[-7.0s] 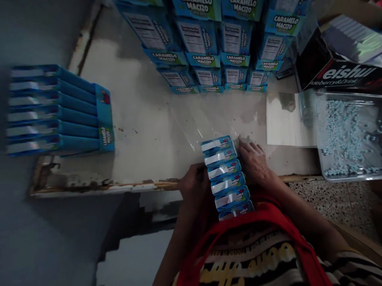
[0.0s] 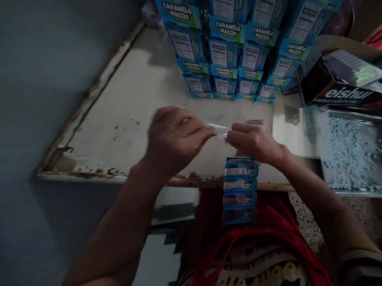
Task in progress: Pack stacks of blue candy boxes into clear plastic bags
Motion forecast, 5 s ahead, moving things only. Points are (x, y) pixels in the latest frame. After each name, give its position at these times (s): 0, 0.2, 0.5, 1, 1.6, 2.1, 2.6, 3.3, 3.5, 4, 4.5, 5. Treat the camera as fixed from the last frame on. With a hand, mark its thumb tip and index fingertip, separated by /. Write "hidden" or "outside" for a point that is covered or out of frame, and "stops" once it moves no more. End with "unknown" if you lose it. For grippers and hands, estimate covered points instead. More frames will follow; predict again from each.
stack of blue candy boxes: (240, 191) (240, 191) (240, 191) (240, 191) (240, 191) (240, 191) (233, 190) (232, 188) (237, 194) (244, 191) (245, 187) (244, 188)
clear plastic bag: (226, 130) (226, 132) (232, 147) (239, 147) (231, 153) (227, 148) (226, 141) (223, 150) (231, 167) (242, 173) (239, 167) (239, 163)
left hand: (211, 135)/(210, 137) (213, 148)/(204, 159) (227, 152)/(221, 153) (226, 152)/(226, 157) (211, 160)/(208, 163) (206, 169)/(208, 169) (210, 167)/(206, 167) (219, 190)/(220, 188) (224, 208)/(228, 207) (227, 209)/(229, 206) (225, 206)/(221, 191) (236, 127)/(230, 136)

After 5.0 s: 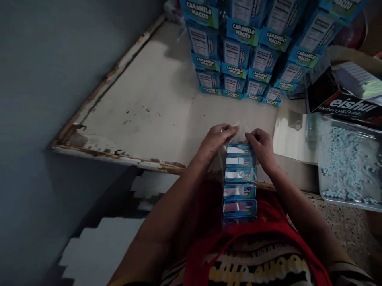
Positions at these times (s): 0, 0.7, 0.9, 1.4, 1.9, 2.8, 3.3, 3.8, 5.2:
stack of blue candy boxes: (240, 184) (240, 178) (240, 178) (238, 177) (239, 173) (241, 156) (240, 159) (234, 154) (237, 156)
clear plastic bag: (239, 159) (241, 152) (241, 152) (240, 154) (243, 161) (243, 153) (243, 155) (236, 151) (238, 152)
left hand: (240, 124)/(233, 132) (244, 115)/(236, 124) (244, 114)/(237, 124) (220, 132)/(212, 127) (223, 231)/(219, 173) (239, 189)/(224, 166) (252, 199)/(214, 163) unknown
right hand: (245, 132)/(250, 141) (246, 142)/(244, 139) (243, 148)/(241, 145) (246, 144)/(242, 142) (258, 230)/(263, 169) (244, 190)/(251, 169) (256, 180)/(258, 175) (246, 166)/(245, 160) (240, 189)/(254, 153)

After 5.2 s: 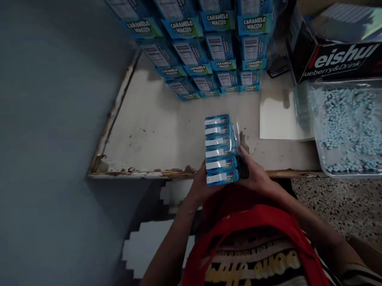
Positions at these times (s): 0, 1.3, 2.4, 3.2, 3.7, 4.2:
stack of blue candy boxes: (221, 149) (218, 143) (218, 143) (224, 147) (223, 147) (227, 140)
clear plastic bag: (224, 145) (219, 151) (222, 152) (223, 153) (224, 153) (227, 147)
left hand: (229, 178)/(219, 157) (212, 186)/(211, 187) (216, 183)/(204, 183) (202, 115)/(211, 115) (199, 115)/(201, 121) (202, 107)/(202, 116)
right hand: (235, 181)/(240, 143) (245, 177)/(237, 175) (248, 175)/(247, 170) (218, 104)/(221, 113) (225, 112)/(233, 116) (224, 106)/(231, 114)

